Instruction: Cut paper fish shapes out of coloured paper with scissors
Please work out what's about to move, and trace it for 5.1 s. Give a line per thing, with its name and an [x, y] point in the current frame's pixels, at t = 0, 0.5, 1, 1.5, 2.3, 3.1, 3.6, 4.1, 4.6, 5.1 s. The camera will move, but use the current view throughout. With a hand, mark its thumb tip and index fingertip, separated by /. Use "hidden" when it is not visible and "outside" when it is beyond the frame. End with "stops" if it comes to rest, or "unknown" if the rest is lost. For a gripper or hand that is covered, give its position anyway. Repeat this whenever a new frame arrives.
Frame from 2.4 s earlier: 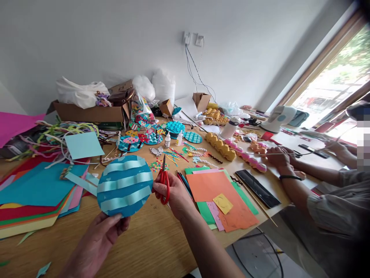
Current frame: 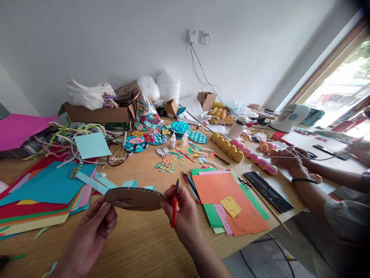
blue cardboard disc with wavy paper strips: [134, 198] [131, 201] [121, 197] [124, 200] [126, 201] [129, 204] [129, 205] [129, 207] [128, 209] [129, 211]
red-handled scissors: [175, 202] [174, 199] [171, 202] [162, 199] [164, 197] [163, 201] [163, 201] [163, 202] stops
left hand: [117, 205]/[108, 204] [111, 211]/[105, 201] [102, 205]/[94, 197] [100, 206]/[96, 198] [106, 213]/[100, 200] [108, 213]/[102, 201] [111, 216]/[104, 202] unknown
right hand: [161, 202]/[167, 198] [158, 202]/[165, 197] [167, 209]/[169, 203] [162, 206]/[162, 196] [165, 204]/[165, 200] [161, 206]/[162, 203] [162, 205]/[164, 206] [164, 207]/[166, 209] [164, 211]/[165, 209] [166, 212]/[163, 205]

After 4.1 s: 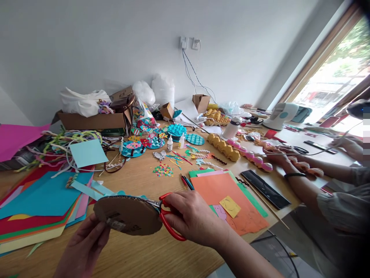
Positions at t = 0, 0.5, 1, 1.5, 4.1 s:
blue cardboard disc with wavy paper strips: [128, 215] [127, 217] [128, 219] [129, 222] hidden
red-handled scissors: [162, 208] [161, 209] [162, 210] [161, 213] [162, 219]
right hand: [163, 212]/[165, 214] [163, 216]/[164, 214] [165, 217]/[162, 210] [163, 222]/[161, 214] [166, 225]/[167, 222]

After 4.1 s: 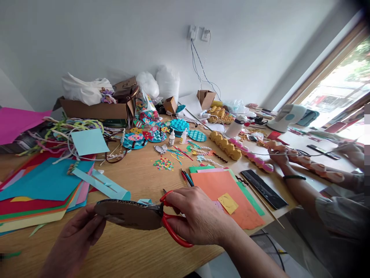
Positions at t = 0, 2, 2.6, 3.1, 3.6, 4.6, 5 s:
right hand: [166, 216]/[167, 213] [166, 215]/[172, 218] [168, 217]/[168, 217] [166, 218]/[169, 220] [168, 221]/[170, 222] [165, 221]/[163, 217] [166, 222]/[166, 219]

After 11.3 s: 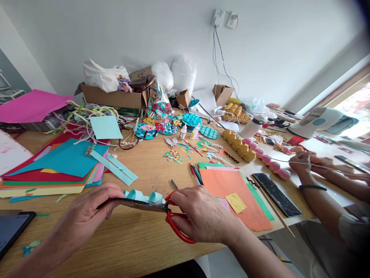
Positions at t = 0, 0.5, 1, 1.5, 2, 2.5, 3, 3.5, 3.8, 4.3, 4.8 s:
blue cardboard disc with wavy paper strips: [142, 203] [144, 206] [144, 205] [144, 207] [144, 207] [134, 195] [117, 176] [120, 170] [125, 155] [142, 156] [143, 160]
red-handled scissors: [166, 208] [166, 210] [167, 209] [165, 210] [165, 209] [168, 207] [159, 217] [170, 204] [178, 199] [181, 212] [180, 214]
left hand: [118, 199]/[125, 201] [119, 199]/[127, 201] [119, 199]/[126, 201] [122, 199]/[129, 203] [123, 197]/[129, 202] [108, 200]/[116, 197] [90, 192]/[99, 185] [95, 194]/[104, 181] [107, 180]/[118, 166] [129, 171]/[141, 162] [131, 176]/[140, 173]
right hand: [172, 213]/[174, 213] [172, 216]/[175, 215] [173, 211]/[175, 213] [171, 214]/[174, 215] [169, 213]/[173, 214] [171, 211]/[176, 216] [164, 220]/[165, 218] [165, 208]/[170, 213] [167, 203]/[177, 208] [174, 219]/[181, 220] [175, 222]/[181, 221]

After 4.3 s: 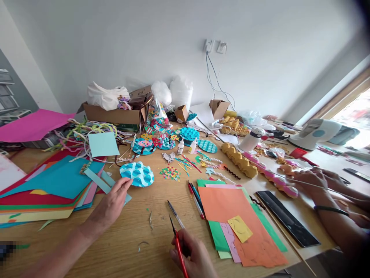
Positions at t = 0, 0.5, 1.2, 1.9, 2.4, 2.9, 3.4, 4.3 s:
red-handled scissors: [177, 242] [176, 245] [192, 246] [190, 249] [186, 249] [186, 250] [188, 252] [185, 254]
left hand: [122, 192]/[136, 181] [124, 197]/[134, 194] [165, 184]/[168, 177] [151, 205]/[150, 206] [148, 212]/[150, 206] [153, 210]/[153, 204] [149, 217]/[150, 223] [138, 243]/[142, 246]
right hand: [169, 252]/[177, 252] [170, 256]/[177, 255] [180, 256]/[187, 257] [179, 257]/[187, 259] [177, 262]/[184, 263] [175, 261]/[185, 265] [178, 261]/[186, 265] [174, 263]/[183, 265]

